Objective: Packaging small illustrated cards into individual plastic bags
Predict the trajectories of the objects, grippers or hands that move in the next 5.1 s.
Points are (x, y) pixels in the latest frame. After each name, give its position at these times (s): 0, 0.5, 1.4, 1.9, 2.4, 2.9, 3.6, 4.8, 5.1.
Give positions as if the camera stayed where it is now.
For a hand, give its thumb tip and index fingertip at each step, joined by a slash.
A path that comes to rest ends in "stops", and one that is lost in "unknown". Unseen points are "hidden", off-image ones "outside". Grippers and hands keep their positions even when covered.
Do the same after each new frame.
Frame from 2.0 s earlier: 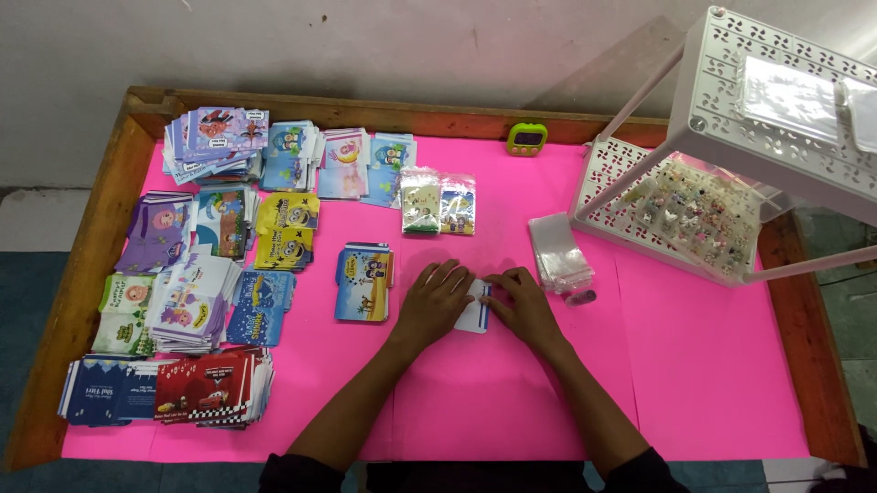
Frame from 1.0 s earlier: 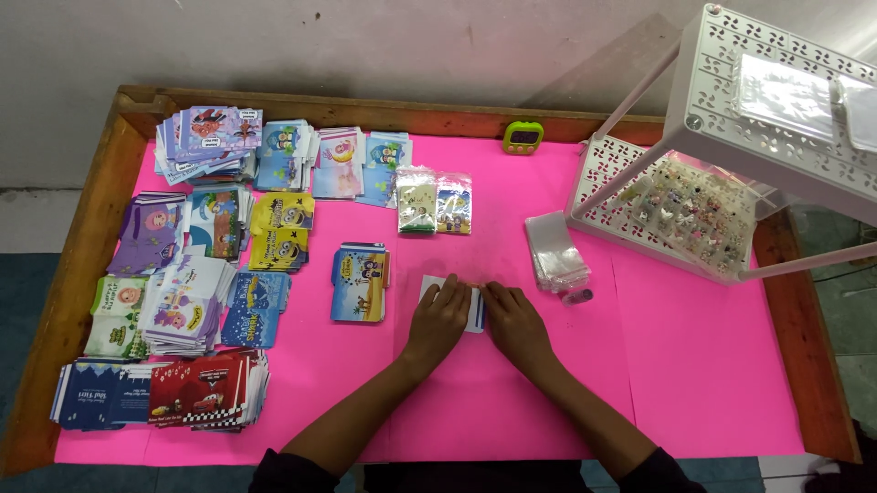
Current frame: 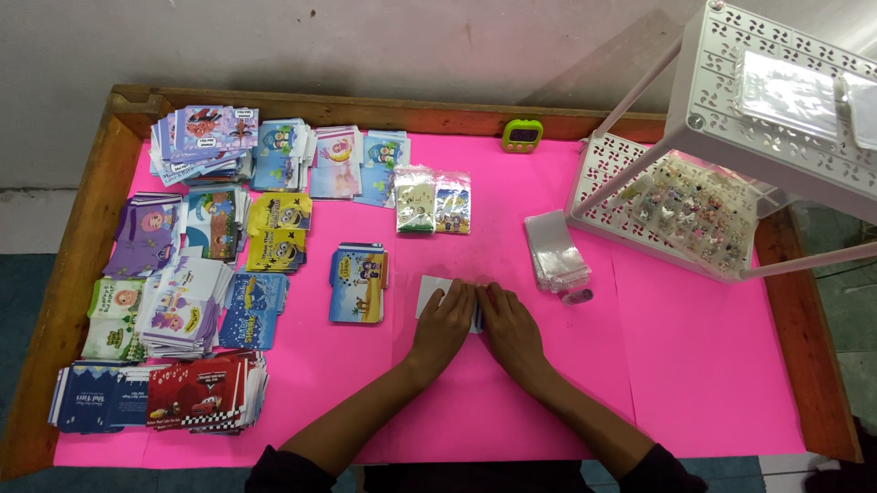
right hand: (492, 308)/(479, 288) (493, 310)/(481, 286) (491, 312)/(472, 286) (493, 306)/(484, 290) (462, 286)/(473, 296) (460, 286)/(471, 296) (487, 285)/(499, 295) (482, 299)/(481, 292) (481, 299)/(485, 287)

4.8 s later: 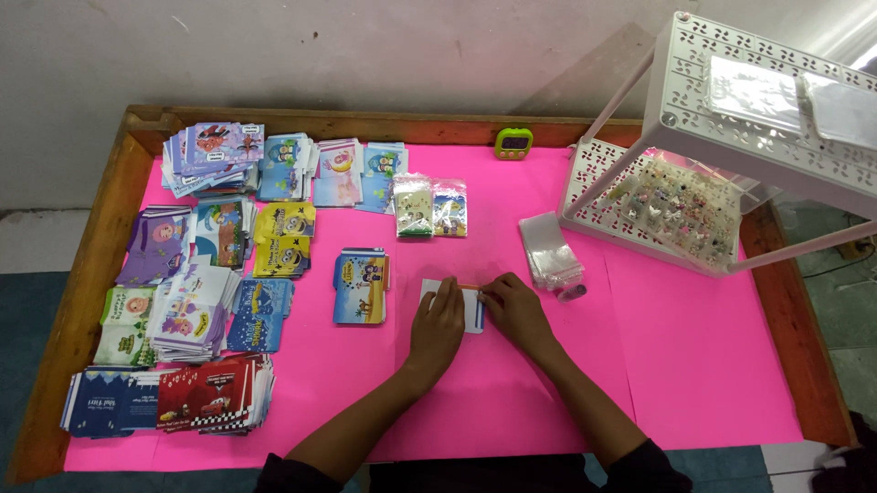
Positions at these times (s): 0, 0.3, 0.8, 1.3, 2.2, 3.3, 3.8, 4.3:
blue and yellow illustrated card envelope: (452, 305) (450, 304) (447, 296) (447, 295) (490, 259) (487, 260) (490, 264) (484, 275)
left hand: (455, 307)/(459, 293) (461, 301)/(462, 291) (469, 298)/(463, 286) (468, 298)/(462, 287) (473, 287)/(465, 283) (469, 285)/(466, 283) (469, 291)/(461, 268) (479, 301)/(470, 271)
right hand: (483, 297)/(481, 291) (481, 297)/(484, 287) (481, 299)/(482, 289) (477, 305)/(483, 294) (469, 287)/(475, 294) (476, 282)/(478, 301) (494, 268)/(506, 292) (490, 282)/(488, 256)

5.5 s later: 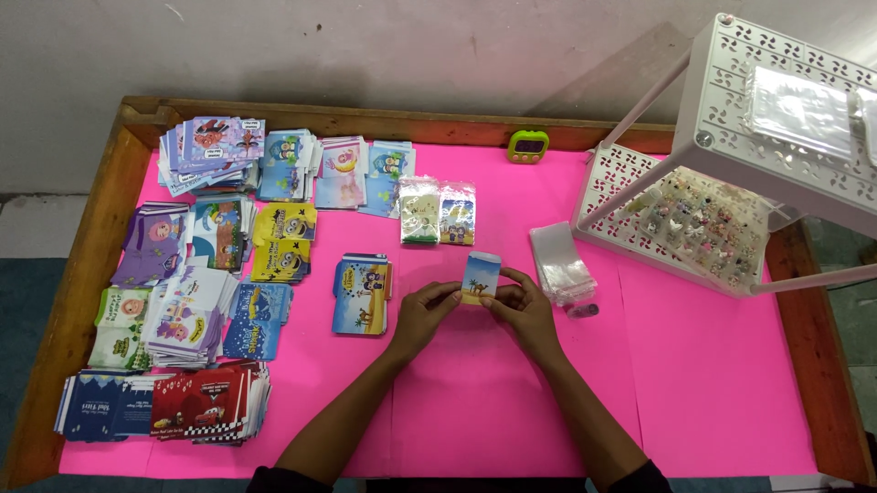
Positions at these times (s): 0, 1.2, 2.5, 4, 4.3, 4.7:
right hand: (483, 305)/(499, 270) (477, 309)/(487, 280) (486, 296)/(493, 303) (495, 289)/(495, 297) (489, 292)/(489, 295) (496, 286)/(490, 283)

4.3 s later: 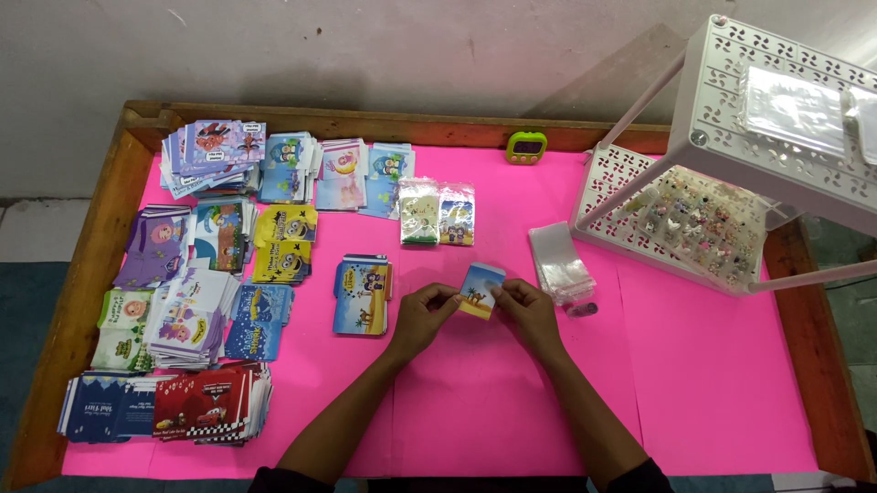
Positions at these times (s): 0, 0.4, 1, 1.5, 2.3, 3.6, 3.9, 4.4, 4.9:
blue and yellow illustrated card envelope: (480, 292) (480, 286) (466, 325) (472, 337) (434, 287) (471, 342) (457, 319) (470, 330) (460, 312)
left hand: (460, 299)/(463, 293) (460, 296)/(462, 291) (465, 294)/(459, 280) (470, 306)/(472, 309) (422, 278)/(420, 283) (467, 302)/(468, 308) (441, 286)/(444, 293) (464, 295)/(465, 301) (445, 282)/(448, 288)
right hand: (491, 292)/(490, 295) (497, 286)/(491, 284) (471, 308)/(463, 309) (477, 316)/(471, 323) (489, 299)/(484, 307) (475, 310)/(472, 323) (479, 314)/(478, 326) (472, 305)/(469, 311) (474, 302)/(482, 311)

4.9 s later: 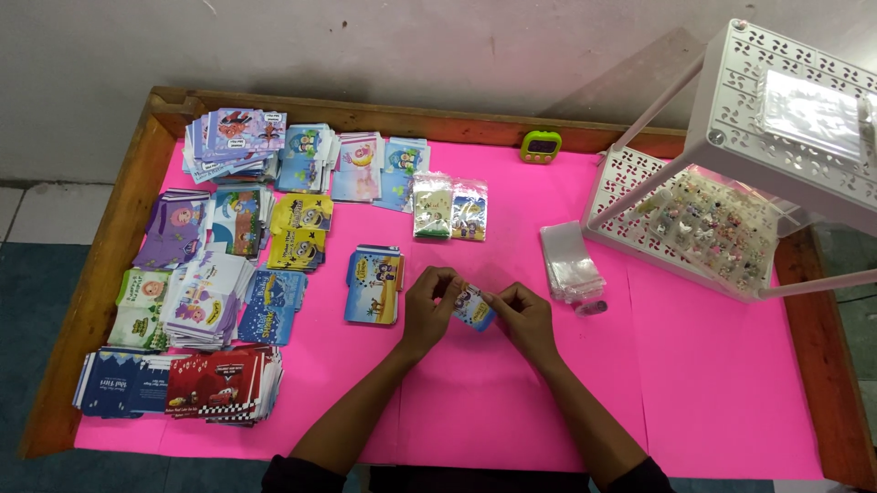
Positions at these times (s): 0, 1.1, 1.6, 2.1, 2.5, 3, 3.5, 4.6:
blue and yellow illustrated card envelope: (470, 305) (486, 319) (472, 291) (497, 289) (493, 282) (490, 277) (488, 310) (483, 328)
left hand: (457, 275)/(460, 280) (478, 294)/(477, 295) (449, 272)/(452, 273) (480, 298)/(478, 295) (474, 291)/(477, 291) (472, 288)/(472, 285) (474, 298)/(473, 300) (479, 298)/(479, 297)
right hand: (485, 296)/(492, 306) (485, 302)/(485, 301) (521, 277)/(514, 273) (505, 289)/(510, 279) (485, 302)/(502, 274) (509, 291)/(523, 266) (489, 298)/(487, 288) (482, 306)/(482, 308)

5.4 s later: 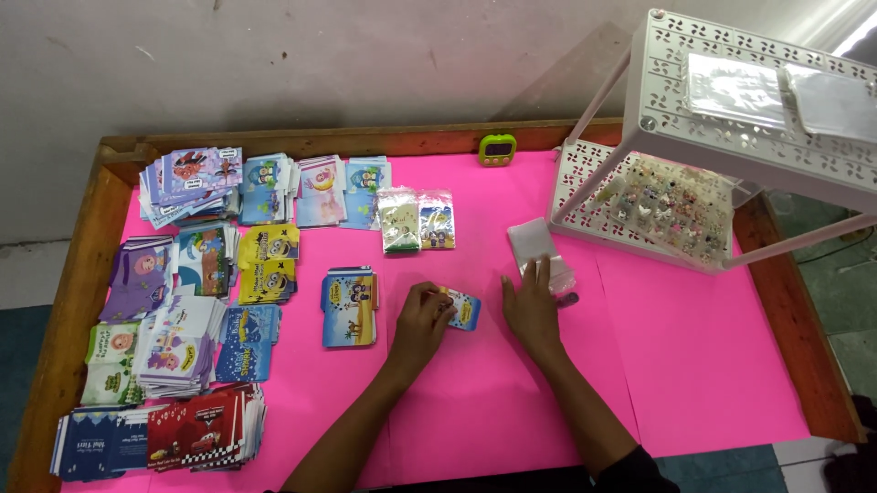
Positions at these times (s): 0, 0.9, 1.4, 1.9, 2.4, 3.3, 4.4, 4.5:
blue and yellow illustrated card envelope: (456, 308) (459, 310) (457, 309) (458, 311) (474, 292) (453, 307) (450, 284) (451, 284)
small clear plastic bag: (534, 252) (530, 251) (474, 270) (422, 283) (415, 281) (435, 292) (447, 284) (449, 285)
left hand: (453, 308)/(448, 302) (447, 302)/(446, 286) (452, 304)/(447, 284) (413, 283)/(414, 265) (411, 282)/(415, 270) (423, 287)/(427, 269) (436, 292)/(430, 276) (425, 288)/(426, 281)
right hand: (506, 277)/(531, 263) (491, 279)/(525, 262) (468, 299)/(489, 261) (449, 325)/(466, 289) (482, 291)/(486, 276) (463, 305)/(471, 283) (470, 301)/(480, 282) (473, 300)/(483, 280)

